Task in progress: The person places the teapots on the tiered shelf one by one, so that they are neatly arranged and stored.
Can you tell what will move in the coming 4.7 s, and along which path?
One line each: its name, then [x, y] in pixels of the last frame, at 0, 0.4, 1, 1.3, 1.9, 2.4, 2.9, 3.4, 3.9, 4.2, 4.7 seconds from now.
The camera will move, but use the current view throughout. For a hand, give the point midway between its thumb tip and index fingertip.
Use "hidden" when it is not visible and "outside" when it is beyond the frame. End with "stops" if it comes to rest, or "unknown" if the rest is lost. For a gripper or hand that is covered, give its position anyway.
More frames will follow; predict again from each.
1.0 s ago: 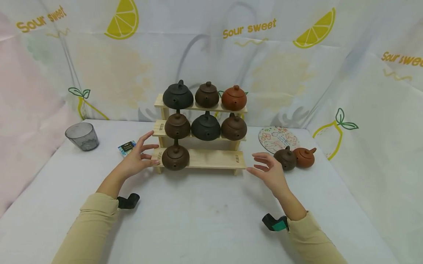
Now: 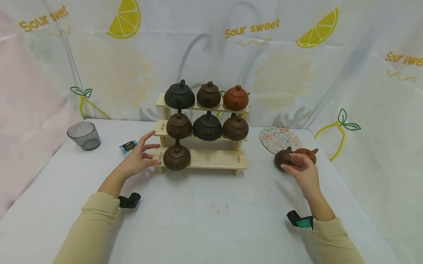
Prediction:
dark brown clay teapot: [285, 160] [285, 160] [286, 162] [284, 162] [280, 164] [273, 161] [261, 161] [244, 161] [229, 163] [221, 162] [210, 159]
right hand: [283, 160] [289, 158] [285, 158] [281, 159] [275, 160] [269, 158] [257, 159] [239, 160] [223, 163] [214, 162] [203, 160]

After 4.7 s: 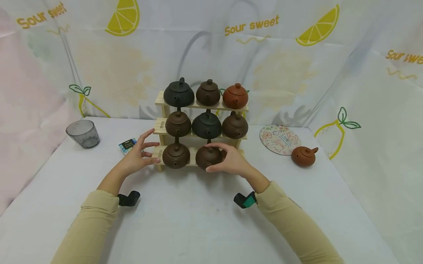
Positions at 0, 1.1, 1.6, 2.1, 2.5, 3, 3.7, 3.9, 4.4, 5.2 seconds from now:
right hand: [202, 158] [213, 156] [229, 158] [244, 158] [258, 157] [278, 159] [304, 154] [306, 153] [301, 151] [297, 154]

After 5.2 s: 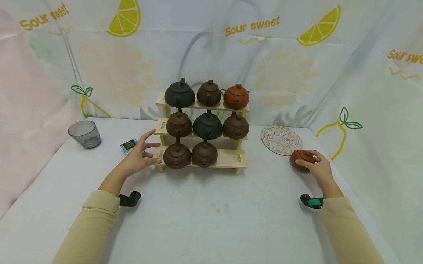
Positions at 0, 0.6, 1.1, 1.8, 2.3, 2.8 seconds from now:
reddish-orange clay teapot: [302, 161] [288, 162] [274, 160] [250, 159] [239, 160] hidden
right hand: [299, 155] [285, 158] [271, 158] [246, 158] [234, 161] unknown

